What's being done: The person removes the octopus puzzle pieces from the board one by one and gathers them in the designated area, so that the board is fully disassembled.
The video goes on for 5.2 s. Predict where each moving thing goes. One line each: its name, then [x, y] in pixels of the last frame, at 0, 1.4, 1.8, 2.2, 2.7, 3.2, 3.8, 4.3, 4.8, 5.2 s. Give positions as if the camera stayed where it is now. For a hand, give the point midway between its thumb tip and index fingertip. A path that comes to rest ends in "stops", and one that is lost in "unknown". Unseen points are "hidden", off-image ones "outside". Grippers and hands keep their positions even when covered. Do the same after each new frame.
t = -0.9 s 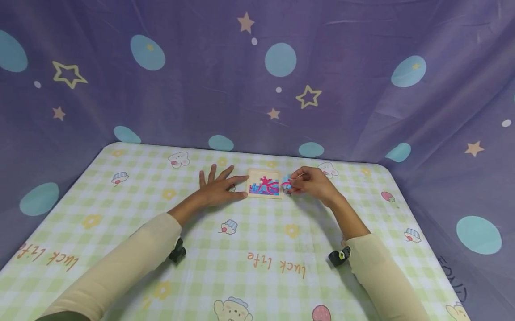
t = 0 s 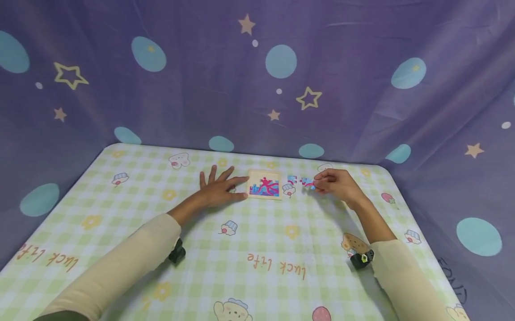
pink and blue puzzle edge piece: [310, 185] [306, 190] [294, 188] [293, 189] hidden hidden hidden hidden hidden hidden
right hand: [309, 182] [304, 187] [292, 187] [290, 187] [280, 183] [268, 185] [261, 187] [261, 187] [262, 183] [265, 179]

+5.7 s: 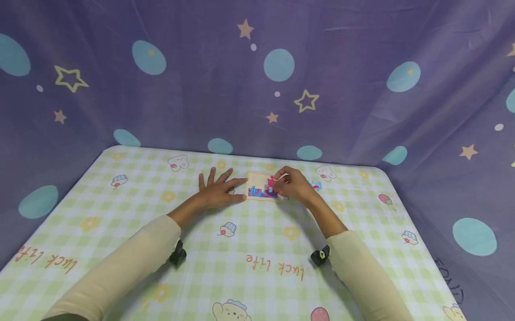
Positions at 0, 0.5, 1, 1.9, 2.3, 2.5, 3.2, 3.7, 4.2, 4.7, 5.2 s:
pink octopus puzzle piece with knobs: [271, 184] [286, 183] [300, 186] [304, 190] stops
right hand: [268, 182] [282, 181] [296, 185] [300, 192] [301, 191] [300, 189] [280, 189] [270, 189] stops

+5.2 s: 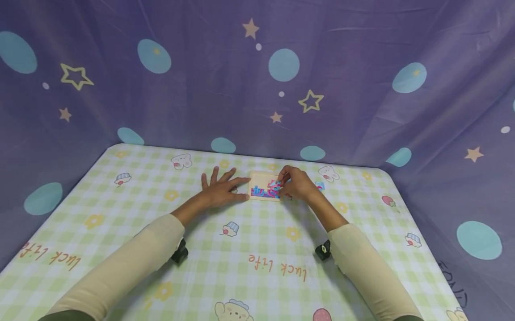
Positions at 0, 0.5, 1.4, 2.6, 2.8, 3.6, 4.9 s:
pink and blue striped puzzle edge piece: [275, 185] [275, 186] [292, 186] [318, 190] [320, 192] [320, 193] hidden
right hand: [273, 189] [271, 190] [289, 184] [316, 190] [318, 192] [318, 194] [272, 187]

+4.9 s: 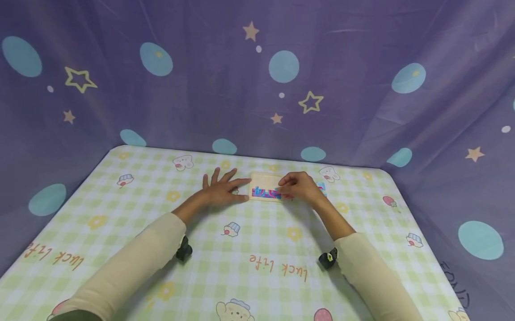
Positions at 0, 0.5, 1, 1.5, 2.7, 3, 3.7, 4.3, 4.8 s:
blue coral puzzle corner piece: [257, 193] [257, 193] [257, 192] [257, 192] [260, 191] [261, 192] [278, 196] [293, 200] [295, 203]
right hand: [272, 188] [260, 191] [256, 194] [255, 194] [258, 189] [260, 192] [277, 195] [290, 199] [293, 204]

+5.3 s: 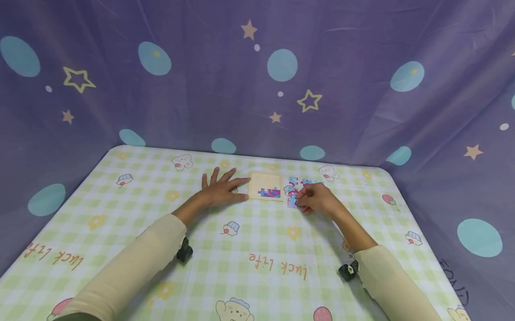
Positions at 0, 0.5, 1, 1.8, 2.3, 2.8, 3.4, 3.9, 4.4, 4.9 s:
blue and purple puzzle edge piece: [265, 193] [265, 193] [265, 193] [265, 193] [266, 191] [265, 191] [268, 192] [278, 194] [294, 195] [307, 200]
right hand: [291, 202] [285, 197] [271, 190] [264, 195] [265, 194] [265, 191] [268, 191] [279, 193] [294, 193] [308, 200]

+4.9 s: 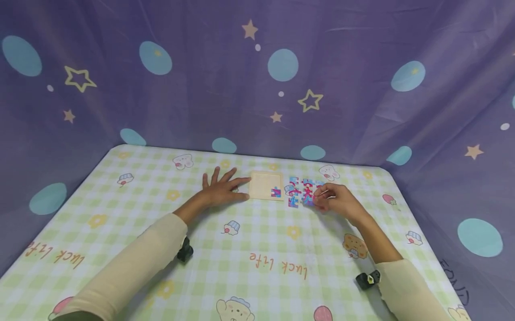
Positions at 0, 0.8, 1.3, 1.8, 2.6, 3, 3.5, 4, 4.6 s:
pink and purple puzzle corner piece: [276, 193] [276, 193] [276, 193] [276, 193] [276, 192] [276, 191] [282, 192] [301, 192] [318, 198]
right hand: [308, 199] [304, 203] [302, 201] [282, 194] [270, 193] [270, 191] [278, 186] [297, 188] [313, 195]

